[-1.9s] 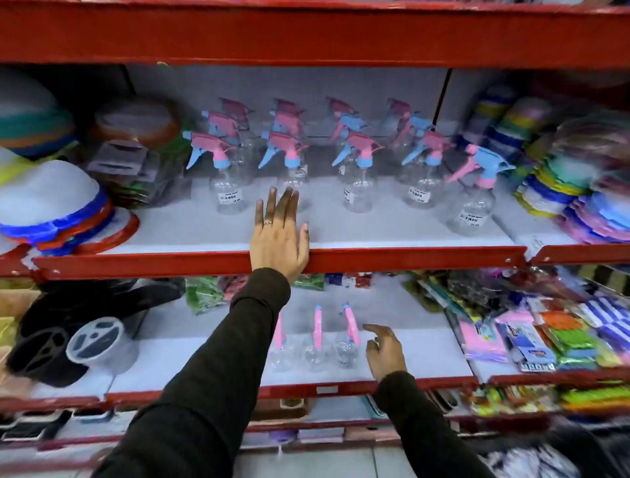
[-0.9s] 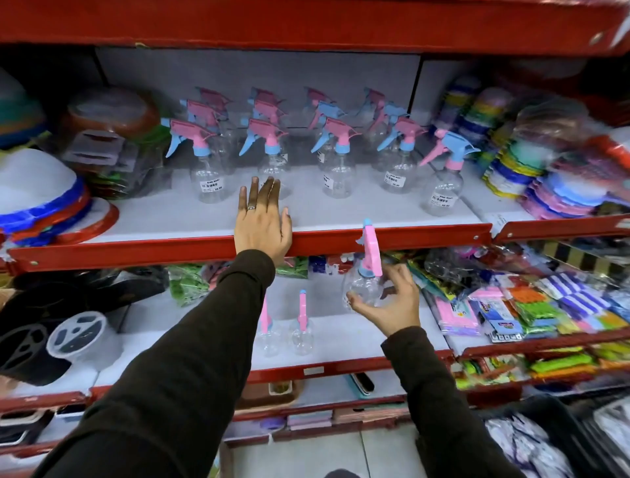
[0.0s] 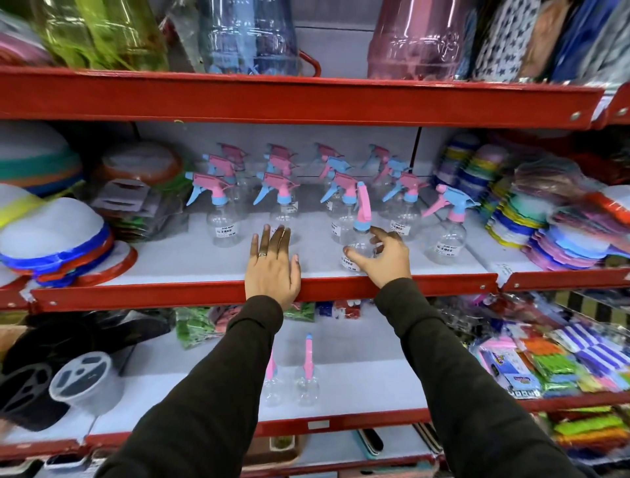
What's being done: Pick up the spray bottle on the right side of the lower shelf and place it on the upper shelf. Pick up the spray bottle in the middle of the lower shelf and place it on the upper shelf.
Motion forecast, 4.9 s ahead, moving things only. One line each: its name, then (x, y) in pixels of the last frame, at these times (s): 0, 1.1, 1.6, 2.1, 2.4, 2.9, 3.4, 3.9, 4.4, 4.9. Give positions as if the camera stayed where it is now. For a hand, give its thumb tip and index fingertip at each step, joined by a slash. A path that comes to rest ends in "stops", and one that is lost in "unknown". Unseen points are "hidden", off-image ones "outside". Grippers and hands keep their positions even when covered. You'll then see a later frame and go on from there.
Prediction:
clear spray bottle with pink head: (308, 377) (308, 377) (308, 377) (308, 377) (308, 372) (311, 371) (298, 307) (290, 227) (281, 232) (281, 233)
left hand: (293, 257)/(284, 232) (294, 257)/(285, 232) (293, 258)/(283, 231) (222, 258)/(211, 234) (208, 258)/(199, 237) (209, 262)/(198, 239) (208, 264)/(198, 241) (207, 263)/(200, 240) stops
right hand: (346, 247)/(364, 232) (344, 246)/(367, 229) (346, 251)/(371, 230) (326, 338)/(320, 328) (298, 397)/(310, 371) (295, 392)/(316, 369) (278, 335)/(302, 305) (271, 246)/(297, 231) (263, 249)/(298, 231) (264, 248)/(296, 225)

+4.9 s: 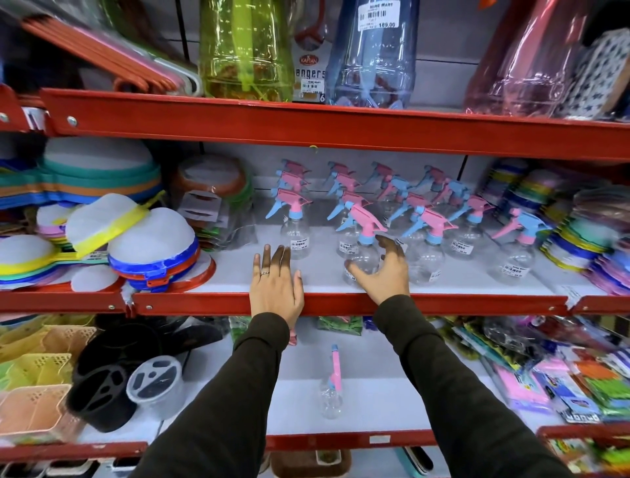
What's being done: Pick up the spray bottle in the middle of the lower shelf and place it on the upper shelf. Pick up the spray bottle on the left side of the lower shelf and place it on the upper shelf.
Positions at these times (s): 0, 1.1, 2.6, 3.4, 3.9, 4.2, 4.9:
clear spray bottle with pink head: (333, 388) (333, 388) (307, 255) (296, 246) stops
left hand: (296, 272)/(285, 250) (289, 275)/(274, 251) (254, 271)/(241, 254) (255, 271)/(243, 255) (255, 272)/(243, 256) (257, 269)/(242, 254) (274, 249)/(285, 265)
right hand: (349, 262)/(375, 242) (348, 335)/(345, 330) (287, 277)/(314, 249) (276, 264)/(309, 246) (283, 266)/(311, 243) (285, 265)/(307, 243) (313, 272)/(312, 249)

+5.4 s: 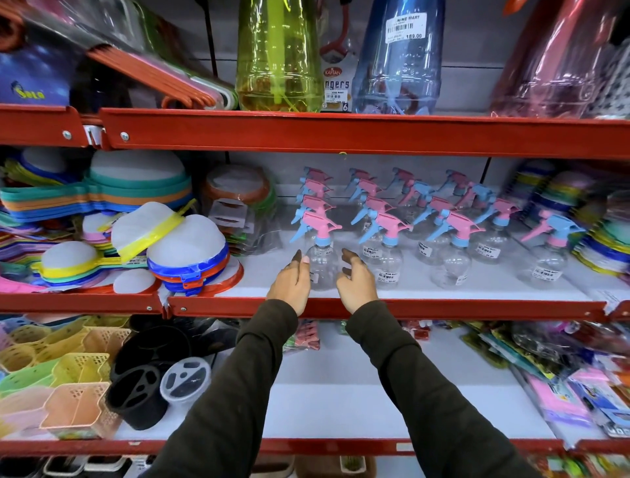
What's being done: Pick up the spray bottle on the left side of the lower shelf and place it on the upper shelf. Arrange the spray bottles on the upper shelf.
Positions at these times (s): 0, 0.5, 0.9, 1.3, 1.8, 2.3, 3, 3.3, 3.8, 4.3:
clear spray bottle with blue head: (549, 254) (549, 254) (549, 254) (549, 254) (549, 254) (549, 254) (549, 254) (549, 254) (551, 253) (521, 257)
left hand: (303, 258)/(306, 265) (370, 267)/(369, 254) (376, 255)/(378, 264) (377, 256)/(374, 258) (446, 264)/(434, 252) (458, 259)/(450, 264) (460, 260)/(435, 252) (512, 269)/(505, 260) (561, 256)/(532, 256) (531, 261)/(506, 261)
right hand: (341, 276)/(341, 253) (404, 273)/(407, 251) (404, 277)/(401, 254) (405, 275)/(404, 252) (481, 273)/(476, 253) (479, 273)/(469, 256) (493, 276)/(487, 253) (559, 280)/(558, 256) (575, 280)/(561, 264) (550, 277)/(535, 262)

